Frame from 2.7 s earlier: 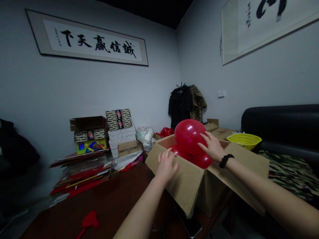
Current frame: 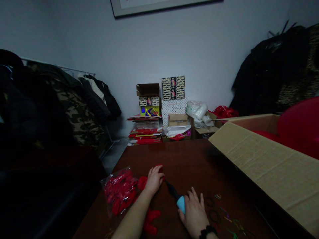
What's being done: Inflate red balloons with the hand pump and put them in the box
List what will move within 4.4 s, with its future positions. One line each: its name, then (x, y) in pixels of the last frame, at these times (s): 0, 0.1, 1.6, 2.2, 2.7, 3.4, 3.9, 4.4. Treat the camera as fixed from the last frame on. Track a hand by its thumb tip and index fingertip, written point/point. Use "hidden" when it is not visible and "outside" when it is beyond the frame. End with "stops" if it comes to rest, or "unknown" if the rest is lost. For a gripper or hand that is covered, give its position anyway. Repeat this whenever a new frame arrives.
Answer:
blue hand pump: (181, 203) (181, 203) outside outside outside (197, 238) outside outside
small red balloon: (159, 167) (159, 167) (176, 195) (180, 196) (180, 196) (184, 195) (181, 192) (179, 200)
left hand: (161, 179)/(165, 177) (162, 179)/(165, 178) (175, 217)/(180, 213) (172, 222)/(173, 217) outside/(174, 227) (174, 193)/(182, 206) (178, 192)/(183, 190) (182, 204)/(192, 203)
right hand: (181, 210)/(184, 196) (181, 209)/(184, 196) (173, 238)/(168, 219) (178, 237)/(173, 214) outside/(184, 221) outside outside outside

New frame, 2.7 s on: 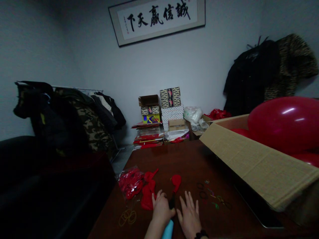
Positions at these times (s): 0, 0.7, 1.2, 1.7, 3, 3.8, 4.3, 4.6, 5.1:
blue hand pump: (168, 227) (189, 207) (191, 209) (193, 216) (184, 213) (170, 205) (171, 203) (182, 206) (186, 198)
small red balloon: (176, 181) (178, 179) (175, 175) (174, 180) (167, 178) (155, 174) (158, 176) (168, 173) (164, 166)
left hand: (172, 210)/(171, 200) (169, 174)/(175, 183) (172, 173)/(175, 171) (174, 179)/(181, 179) (170, 180)/(175, 183) (159, 176)/(161, 179) (162, 175)/(165, 179) (171, 174)/(174, 177) (170, 167)/(171, 168)
right hand: (179, 210)/(179, 198) (188, 213)/(191, 203) (194, 221)/(193, 207) (195, 227)/(192, 215) (184, 222)/(183, 209) (174, 181)/(171, 180) (178, 174)/(177, 177) (208, 179)/(206, 179) (189, 206)/(190, 199)

